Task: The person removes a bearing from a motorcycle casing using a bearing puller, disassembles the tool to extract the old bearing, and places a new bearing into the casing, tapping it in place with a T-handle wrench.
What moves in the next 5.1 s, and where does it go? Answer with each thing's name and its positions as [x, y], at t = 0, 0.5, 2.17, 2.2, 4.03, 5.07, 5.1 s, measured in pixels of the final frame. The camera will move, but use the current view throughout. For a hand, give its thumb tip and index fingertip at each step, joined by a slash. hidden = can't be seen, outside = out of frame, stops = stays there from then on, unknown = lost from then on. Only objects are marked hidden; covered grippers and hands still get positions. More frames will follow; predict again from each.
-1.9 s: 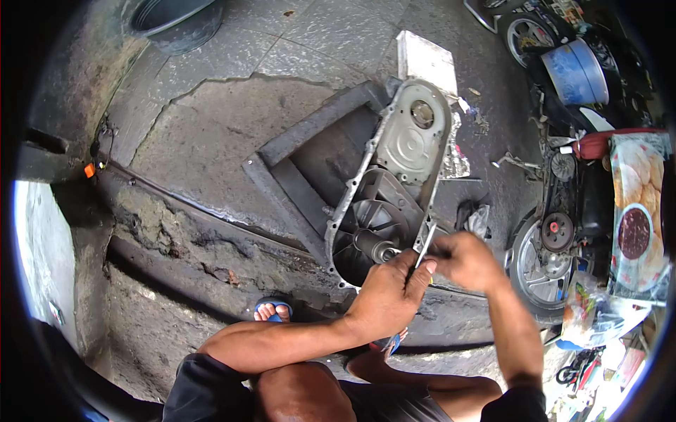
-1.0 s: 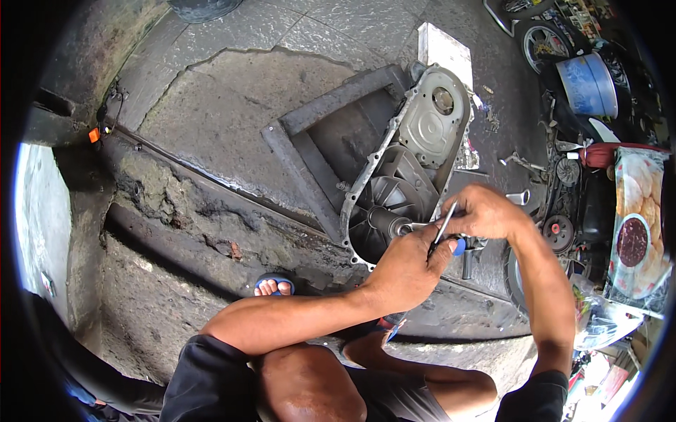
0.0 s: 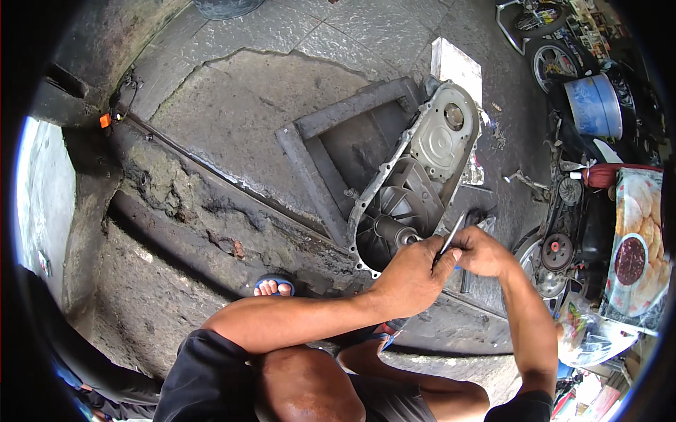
long double-ended ring wrench: hidden hidden hidden hidden [386, 330] [430, 340] [441, 322]
right hand: [444, 256]/[440, 252] [438, 276]/[428, 284] [436, 267]/[435, 263] [429, 284]/[428, 278] [378, 302]/[387, 282] [423, 293]/[413, 303] [433, 287]/[424, 301]

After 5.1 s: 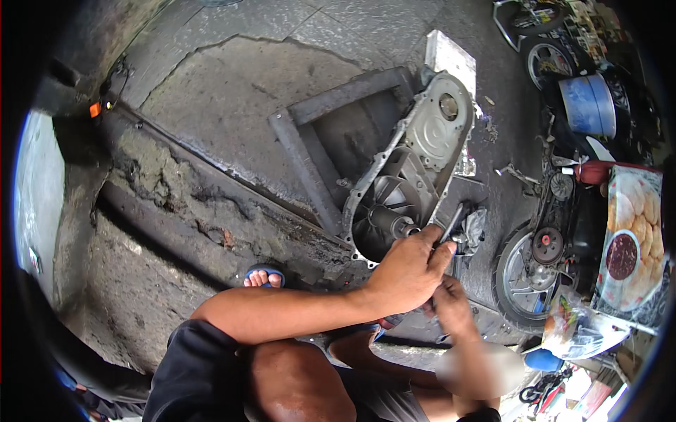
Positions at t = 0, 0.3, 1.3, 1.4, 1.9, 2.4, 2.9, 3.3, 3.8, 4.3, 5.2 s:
cylindrical steel bearing puller: [397, 225] [394, 222] [395, 227] [398, 227] [397, 224] [397, 226] [396, 226] [396, 226] [412, 228] [407, 233] [403, 231]
red-handled screwdriver: [440, 244] [438, 239] [444, 240] [446, 241] [444, 237] [448, 241] [446, 242] [445, 239] [459, 237] [454, 253] [451, 248]
long double-ended ring wrench: [433, 311] [463, 228] [398, 329] [391, 338] hidden hidden hidden hidden hidden hidden hidden
left hand: [450, 241]/[438, 250] [446, 238]/[438, 241] [452, 245]/[442, 246] [455, 245]/[444, 248] [450, 240]/[441, 238] [452, 248]/[442, 246] [454, 246]/[441, 247] [455, 244]/[441, 246] [459, 249]/[448, 238] [457, 256]/[446, 258] [459, 253]/[450, 241]
right hand: [424, 276]/[415, 290] [446, 235]/[449, 234] [417, 285]/[414, 277] [414, 287]/[407, 283] [451, 235]/[446, 226] [442, 267]/[435, 268] [432, 264]/[424, 263] [433, 276]/[427, 272] [453, 237]/[450, 232] [447, 260]/[447, 258] [457, 251]/[449, 243]

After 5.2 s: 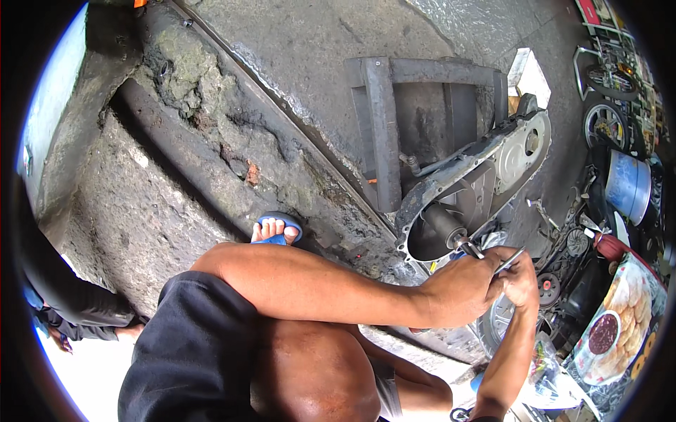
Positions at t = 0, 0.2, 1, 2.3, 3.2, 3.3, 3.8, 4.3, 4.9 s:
grey metal motorcycle transmission casing: [481, 185] [481, 185] [488, 184] [461, 134] [463, 131] [456, 129] [460, 129] [464, 133] [463, 147]
cylindrical steel bearing puller: [452, 233] [455, 237] [449, 238] [459, 210] [460, 208] [454, 206] [460, 207] stops
red-handled screwdriver: [496, 271] [499, 274] [483, 284] [513, 232] [519, 228] [513, 228] [495, 227] [442, 215] [417, 275]
long double-ended ring wrench: hidden hidden [510, 260] hidden hidden [536, 240] [452, 306] [535, 263] [559, 282]
left hand: [504, 280]/[496, 263] [501, 286]/[493, 267] [502, 287]/[497, 265] [525, 237]/[510, 246] [527, 230]/[509, 241] [525, 233]/[506, 245] [514, 241]/[490, 236] [478, 251]/[481, 211] [475, 277]/[457, 284]
right hand: [491, 272]/[485, 261] [492, 270]/[487, 255] [486, 267]/[488, 259] [496, 240]/[498, 242] [482, 262]/[475, 260] [500, 242]/[501, 236] [470, 262]/[452, 260] [506, 241]/[507, 233] [518, 307]/[503, 256]

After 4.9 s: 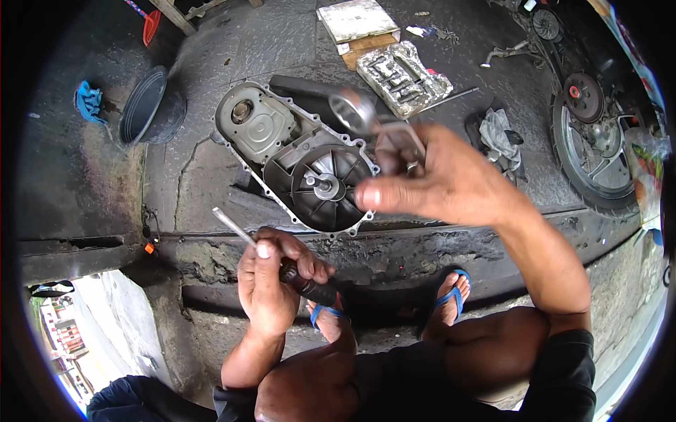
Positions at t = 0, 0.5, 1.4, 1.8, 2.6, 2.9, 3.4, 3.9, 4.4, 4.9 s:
grey metal motorcycle transmission casing: [296, 156] [296, 156] [286, 119] [263, 138] [287, 151] stops
cylindrical steel bearing puller: [322, 185] [322, 185] hidden hidden [331, 181] [334, 184] [330, 182] [332, 184] [336, 180] [340, 167]
red-handled screwdriver: [281, 268] [445, 151] [440, 135] stops
long double-ended ring wrench: [380, 129] [452, 160] [446, 182] stops
left hand: [273, 242]/[302, 251] [304, 208]/[295, 181] [325, 204]/[294, 173] [333, 193]/[311, 178] [309, 198]/[313, 172] [319, 200]/[313, 160] [336, 197]/[319, 182] [337, 201]/[321, 184] [342, 201]/[324, 181] [343, 191]/[328, 162]
right hand: [357, 214]/[375, 175] [443, 172]/[448, 168] [325, 218]/[334, 196] [324, 191]/[323, 184] [333, 196]/[343, 166] [333, 192]/[331, 169] [331, 194]/[330, 164] [335, 196]/[325, 162] [343, 191]/[332, 161] [340, 181]/[348, 159]

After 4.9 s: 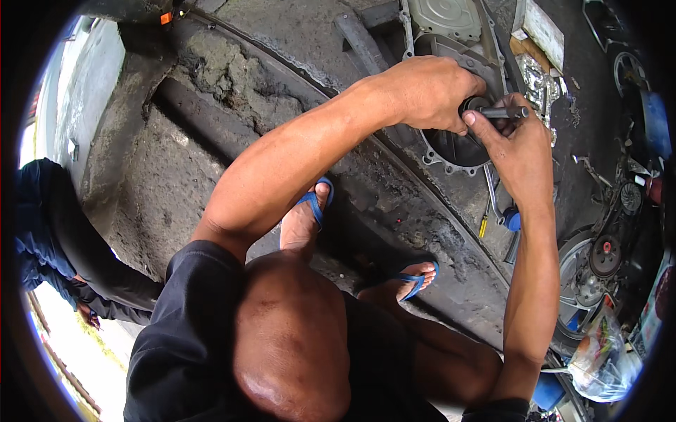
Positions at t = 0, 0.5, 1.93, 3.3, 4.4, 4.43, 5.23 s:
grey metal motorcycle transmission casing: [456, 51] [445, 123] [444, 50] [451, 61] stops
cylindrical steel bearing puller: [486, 111] [489, 108] [464, 99] [554, 220] [475, 236] stops
left hand: [461, 127]/[468, 93] [472, 127]/[485, 93] [513, 93]/[501, 69] [543, 245]/[547, 199] [493, 203]/[479, 206] [491, 206]/[477, 208] [502, 206]/[477, 212]
right hand: [479, 120]/[495, 112] [477, 108]/[490, 109] [531, 125]/[500, 161] [632, 223]/[616, 248] [484, 257]/[462, 260] [481, 258]/[459, 261] [465, 257]/[469, 254]

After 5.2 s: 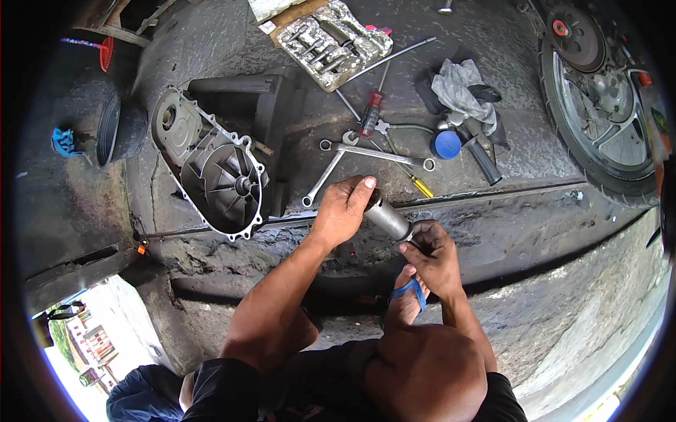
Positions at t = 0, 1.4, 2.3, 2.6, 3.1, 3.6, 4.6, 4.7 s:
cylindrical steel bearing puller: [390, 220] [386, 199] [381, 197] stops
left hand: [369, 174]/[375, 195] [401, 212]/[405, 214] stops
right hand: [403, 244]/[411, 235] [411, 224]/[413, 221] [411, 221]/[411, 226] stops

